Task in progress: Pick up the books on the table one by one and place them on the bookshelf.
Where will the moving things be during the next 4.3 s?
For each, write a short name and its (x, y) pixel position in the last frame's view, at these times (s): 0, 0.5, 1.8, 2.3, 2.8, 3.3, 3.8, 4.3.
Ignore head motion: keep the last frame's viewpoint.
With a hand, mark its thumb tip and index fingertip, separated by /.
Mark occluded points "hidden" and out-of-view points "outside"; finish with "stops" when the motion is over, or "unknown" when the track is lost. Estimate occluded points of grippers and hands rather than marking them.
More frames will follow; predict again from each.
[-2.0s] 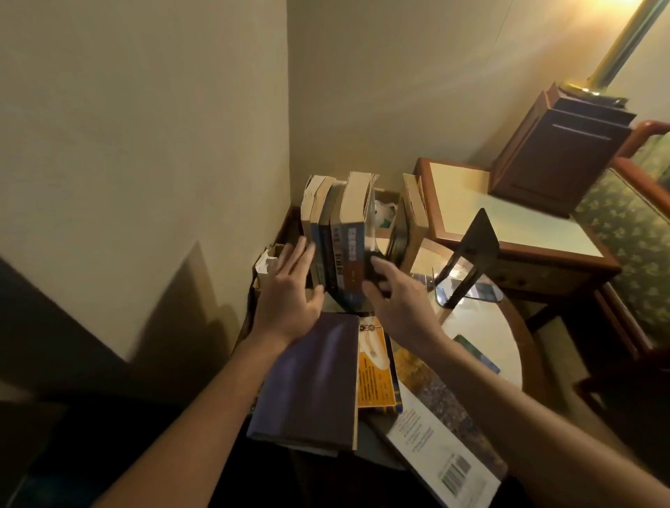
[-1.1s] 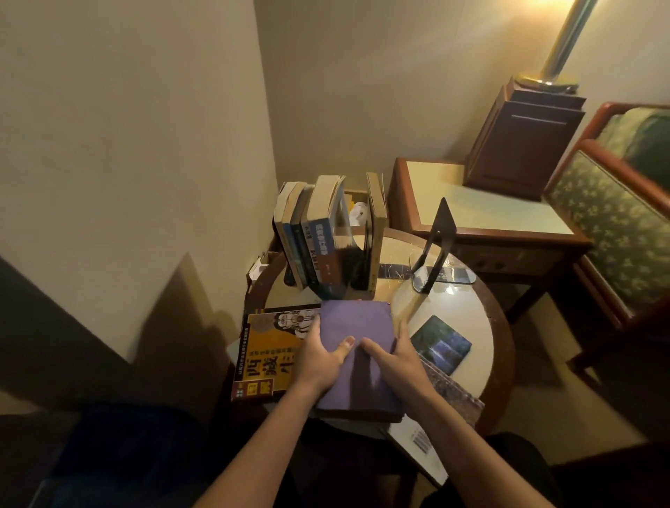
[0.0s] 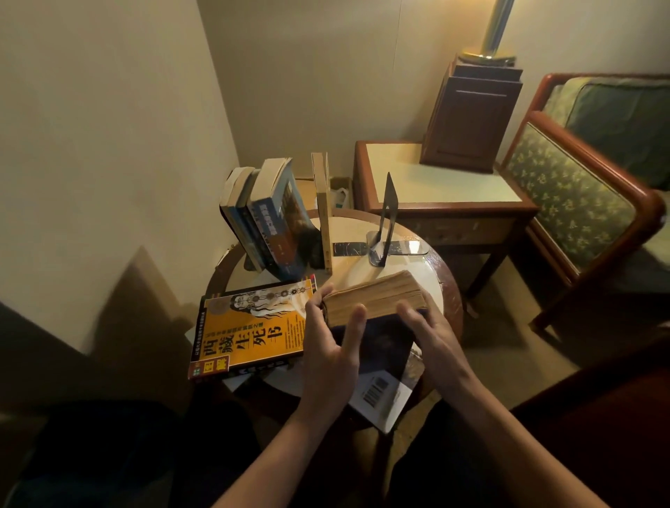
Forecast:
thick purple-blue book: (377, 323) (375, 323) (379, 325) (386, 356) (402, 339) (371, 235) (348, 229) (338, 224)
left hand: (364, 311)/(337, 283) (352, 302)/(350, 290) (341, 324)/(370, 306) (376, 345)/(388, 329) (356, 316)/(349, 288) (319, 296)/(303, 278) stops
right hand: (398, 310)/(396, 283) (403, 291)/(395, 276) (369, 295)/(376, 261) (379, 311)/(392, 293) (428, 317)/(426, 294) (386, 220)/(376, 204) (334, 195)/(329, 181) (328, 186)/(341, 182)

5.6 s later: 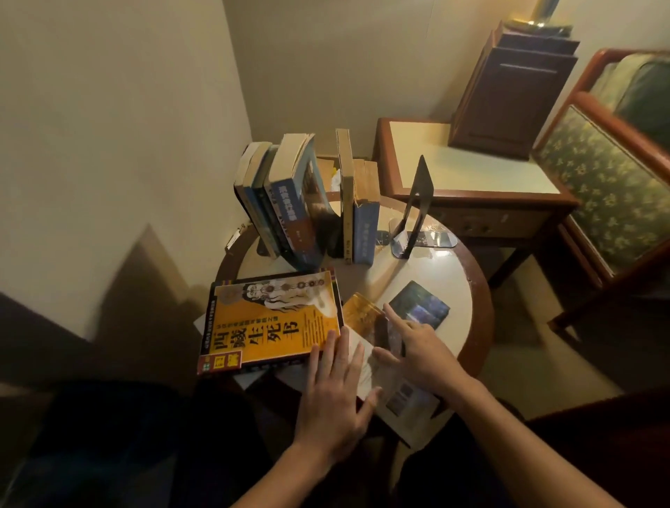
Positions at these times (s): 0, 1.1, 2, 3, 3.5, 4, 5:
white and brown book with barcode: (385, 372) (422, 350) (419, 326) (358, 211) (316, 173) (320, 200) (327, 205)
left hand: (377, 387)/(359, 344) (419, 342)/(393, 302) (400, 287)/(428, 247) (290, 299)/(271, 264) stops
right hand: (370, 346)/(384, 298) (441, 330)/(441, 298) (456, 311)/(446, 292) (377, 179)/(360, 146) (312, 136)/(300, 97) (306, 158)/(300, 138) (324, 164)/(315, 150)

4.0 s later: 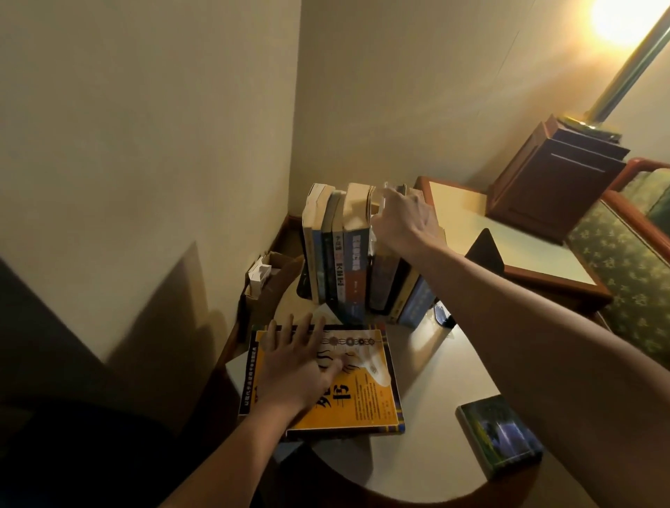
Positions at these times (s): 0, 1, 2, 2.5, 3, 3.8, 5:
yellow book with Chinese title: (322, 380) (322, 380) (322, 380) (321, 385) (334, 384) (453, 386) (517, 408)
left hand: (344, 355)/(322, 310) (345, 354)/(322, 310) (331, 355)/(314, 322) (289, 389)/(258, 353) (297, 388)/(281, 357) (456, 356)/(441, 297) (472, 385)/(476, 362)
right hand: (386, 214)/(380, 192) (392, 219)/(383, 203) (398, 321)/(389, 296) (370, 394)/(370, 355) (389, 399)/(387, 364) (459, 374)/(458, 334) (555, 381)/(544, 340)

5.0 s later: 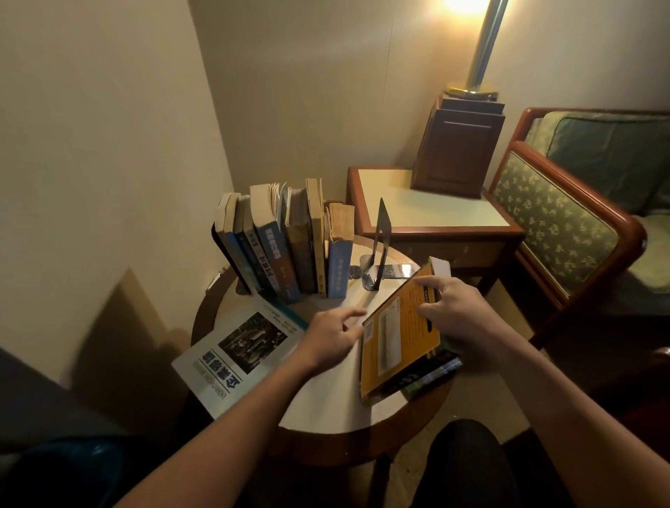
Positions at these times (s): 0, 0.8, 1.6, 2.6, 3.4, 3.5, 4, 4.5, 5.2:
yellow book with Chinese title: (404, 333) (405, 166) (334, 228) (328, 229) stops
white book with photo and teal stripe: (241, 353) (241, 353) (241, 353) (241, 353) (234, 352) (230, 353) (226, 356) (224, 338) (305, 296)
left hand: (361, 323)/(366, 305) (309, 244)/(317, 205) (321, 232)/(317, 202) (316, 242)/(320, 205) (226, 374)/(200, 347) (219, 377)/(186, 357) (210, 382)/(199, 347) (216, 332)/(206, 297) (304, 278)/(300, 258)
right hand: (418, 301)/(412, 273) (433, 145)/(451, 92) (331, 179)/(334, 165) (340, 200)/(339, 192) (290, 350)/(293, 323) (284, 353)/(290, 323) (275, 366)/(281, 329) (258, 344)/(274, 325) (312, 269)/(302, 252)

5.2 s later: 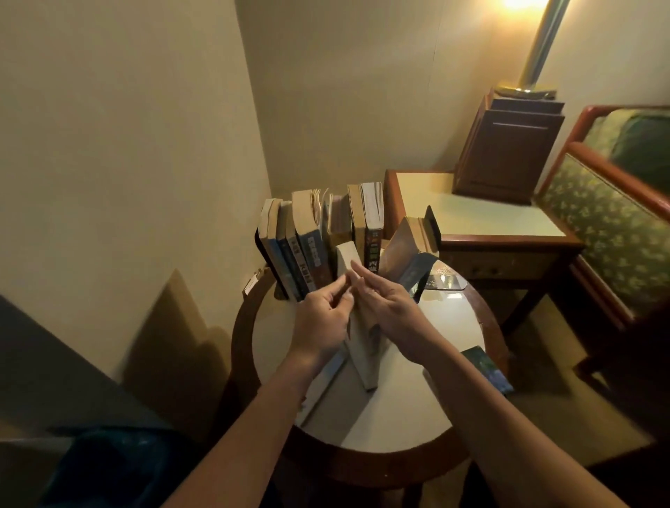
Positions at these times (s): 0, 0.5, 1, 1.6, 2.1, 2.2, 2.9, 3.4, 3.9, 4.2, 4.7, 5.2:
white book with photo and teal stripe: (358, 316) (378, 314) (448, 263) (441, 187) (407, 233) (406, 239) (391, 252) (386, 248) (386, 249) (385, 244) stops
left hand: (351, 291)/(346, 269) (371, 332)/(379, 301) (348, 247)/(365, 222) (364, 244)/(372, 208) (356, 247)/(368, 210) (355, 251)/(369, 212) (359, 227)/(366, 207) (360, 243)/(369, 207) (372, 251)/(382, 206) (381, 246)/(382, 204) (379, 243)/(388, 212) (375, 244)/(384, 213)
right hand: (359, 283)/(348, 264) (377, 286)/(363, 265) (463, 231)/(457, 192) (457, 153)/(455, 116) (418, 207)/(422, 165) (419, 212)/(423, 176) (391, 204)/(384, 198) (393, 224)/(385, 220) (389, 268)/(389, 218) (384, 262)/(399, 212) (405, 275)/(415, 247) (393, 255)/(405, 248)

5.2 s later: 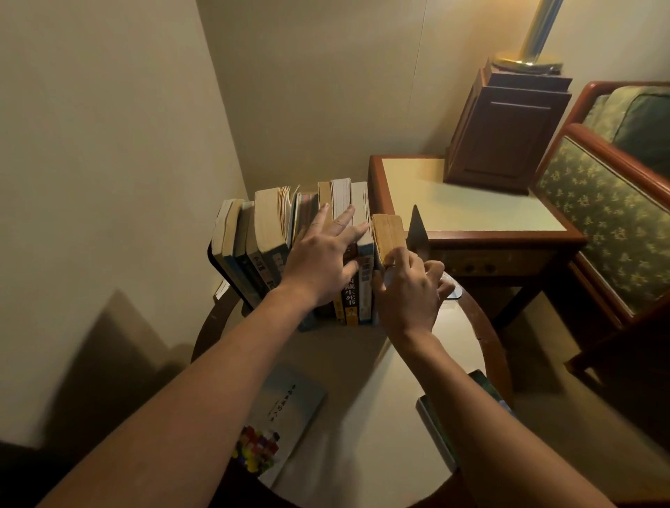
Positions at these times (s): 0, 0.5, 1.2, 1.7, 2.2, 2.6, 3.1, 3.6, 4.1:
small light-blue booklet with colorful picture: (277, 422) (277, 422) (277, 422) (277, 422) (277, 422) (279, 423) (310, 429) (431, 352) (409, 281)
left hand: (357, 259)/(367, 220) (355, 258)/(362, 218) (356, 254)/(362, 215) (359, 271)/(370, 230) (310, 374)/(302, 335) (293, 454)/(257, 400) (317, 477)/(300, 400) (345, 393)/(323, 347) (349, 389)/(327, 345)
right hand: (378, 270)/(393, 260) (368, 282)/(393, 244) (381, 274)/(394, 242) (395, 289)/(404, 256) (348, 373)/(358, 345) (293, 426)/(311, 383) (332, 425)/(326, 409) (447, 349)/(442, 328) (408, 287)/(406, 265)

